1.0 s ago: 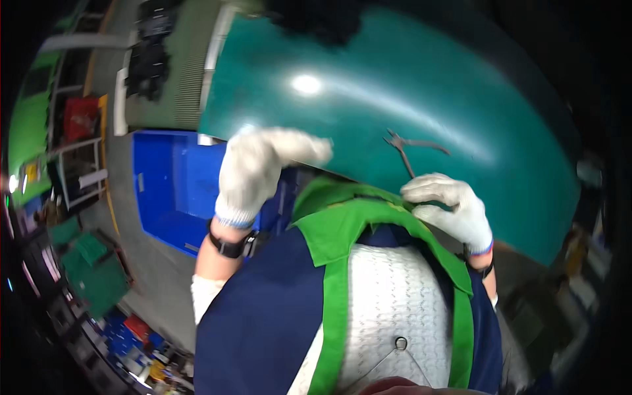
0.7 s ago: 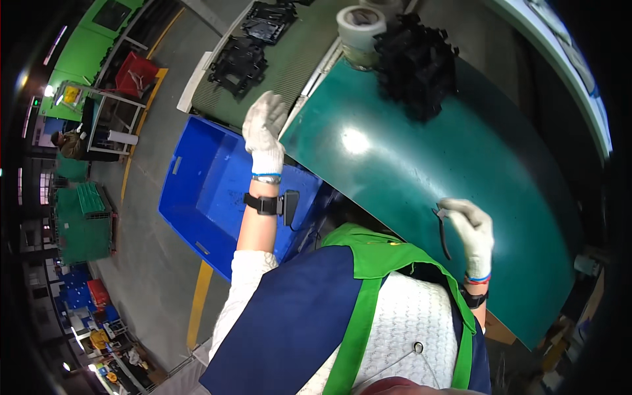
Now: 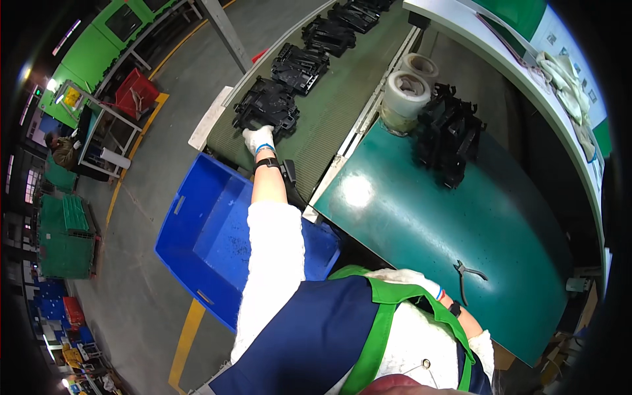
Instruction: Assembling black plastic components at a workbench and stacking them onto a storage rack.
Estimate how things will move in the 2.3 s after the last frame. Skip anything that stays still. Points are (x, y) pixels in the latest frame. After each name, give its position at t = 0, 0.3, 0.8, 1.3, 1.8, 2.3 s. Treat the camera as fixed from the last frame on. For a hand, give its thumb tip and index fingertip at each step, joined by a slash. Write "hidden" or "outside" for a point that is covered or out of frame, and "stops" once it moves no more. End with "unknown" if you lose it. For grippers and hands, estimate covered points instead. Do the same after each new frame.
black plastic housing: (266, 107) (269, 108) (232, 103) (283, 136) (364, 163) (439, 231)
black plastic housing: hidden hidden (272, 101) (327, 155) (383, 201) (383, 201)
small cutting pliers: (465, 276) (465, 276) (465, 276) (465, 276) (472, 275) (501, 272)
left hand: (268, 128)/(247, 131) (275, 131)/(265, 129) (244, 106)/(252, 106) (280, 158)/(287, 160) (351, 187)/(354, 172) (423, 245)/(430, 219)
right hand: (379, 283)/(364, 277) (385, 273)/(371, 269) (378, 270)/(367, 267) (457, 281)/(475, 257) (470, 293)/(477, 276) (486, 275)/(488, 270)

